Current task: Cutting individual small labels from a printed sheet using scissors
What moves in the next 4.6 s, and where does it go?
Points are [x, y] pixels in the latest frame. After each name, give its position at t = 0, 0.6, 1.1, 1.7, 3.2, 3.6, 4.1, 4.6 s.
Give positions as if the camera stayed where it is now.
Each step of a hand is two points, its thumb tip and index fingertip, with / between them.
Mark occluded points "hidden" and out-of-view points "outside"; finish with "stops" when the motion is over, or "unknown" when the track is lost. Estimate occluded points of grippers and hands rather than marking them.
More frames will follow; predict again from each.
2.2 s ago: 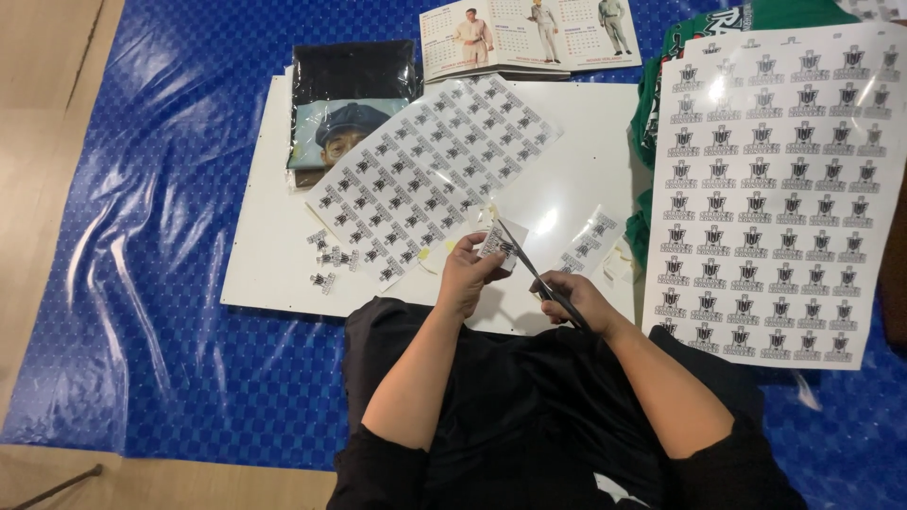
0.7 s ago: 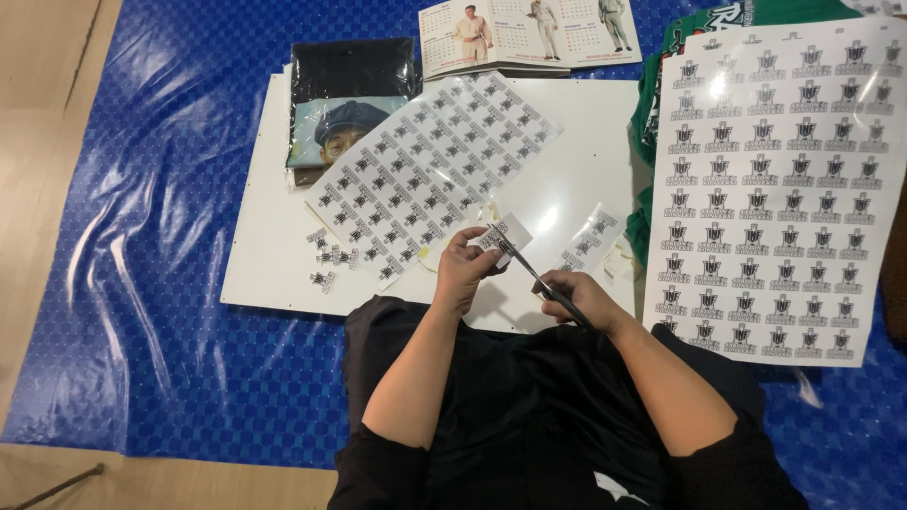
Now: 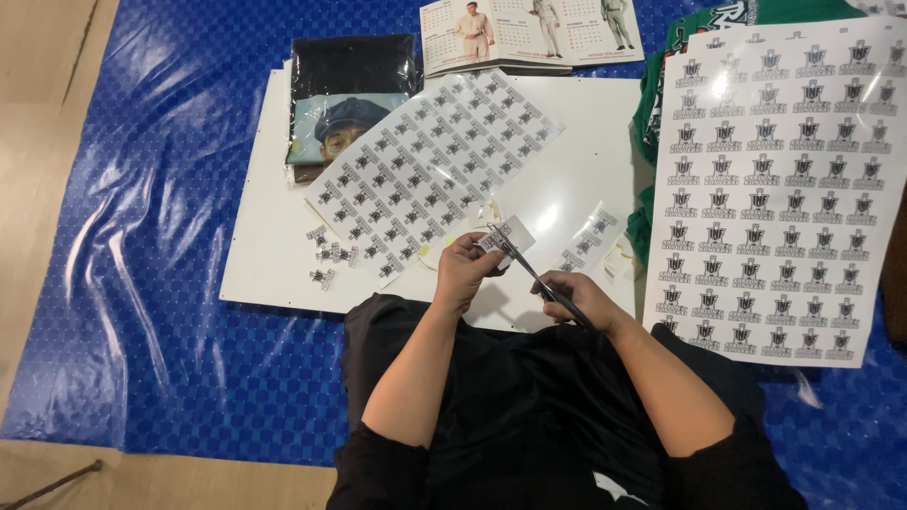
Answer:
left hand: [500, 252]/[492, 239] [499, 251]/[489, 238] [499, 253]/[491, 240] [505, 255]/[497, 243] [508, 253]/[501, 263] [522, 267]/[516, 269] [528, 271]/[521, 278] [530, 272]/[520, 282]

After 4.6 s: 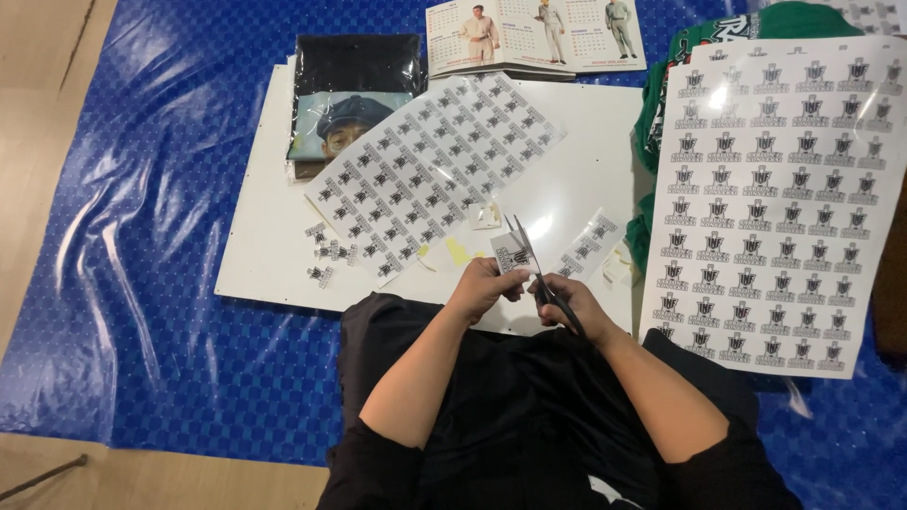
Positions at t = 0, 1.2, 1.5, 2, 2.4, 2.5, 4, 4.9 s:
left hand: [530, 274]/[518, 284] [530, 273]/[519, 285] [528, 273]/[518, 281] [516, 259]/[510, 262] [507, 252]/[503, 258] stops

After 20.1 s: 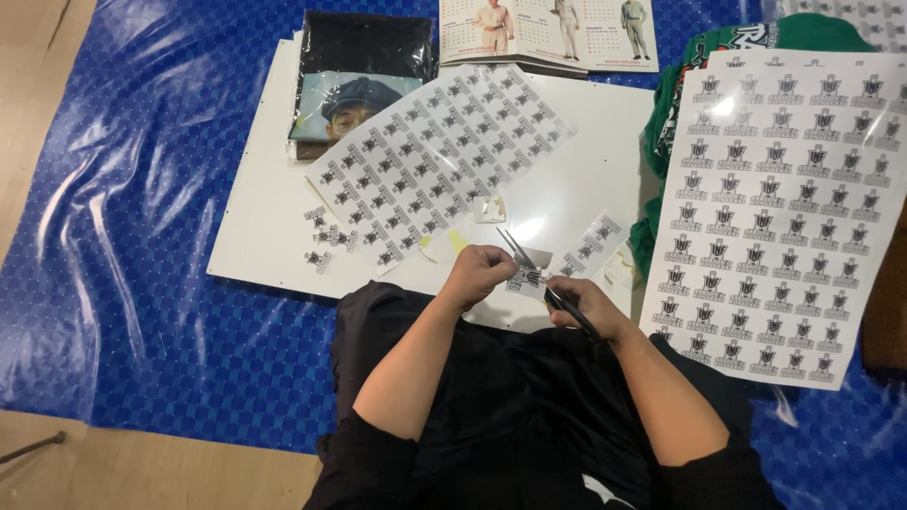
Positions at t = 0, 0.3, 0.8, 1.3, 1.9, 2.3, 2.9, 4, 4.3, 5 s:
right hand: [549, 319]/[545, 303] [548, 321]/[544, 303] [549, 322]/[545, 304] [549, 319]/[545, 304] [569, 303]/[543, 298] [561, 308]/[543, 298] [557, 309]/[547, 301] [548, 315]/[542, 300] stops

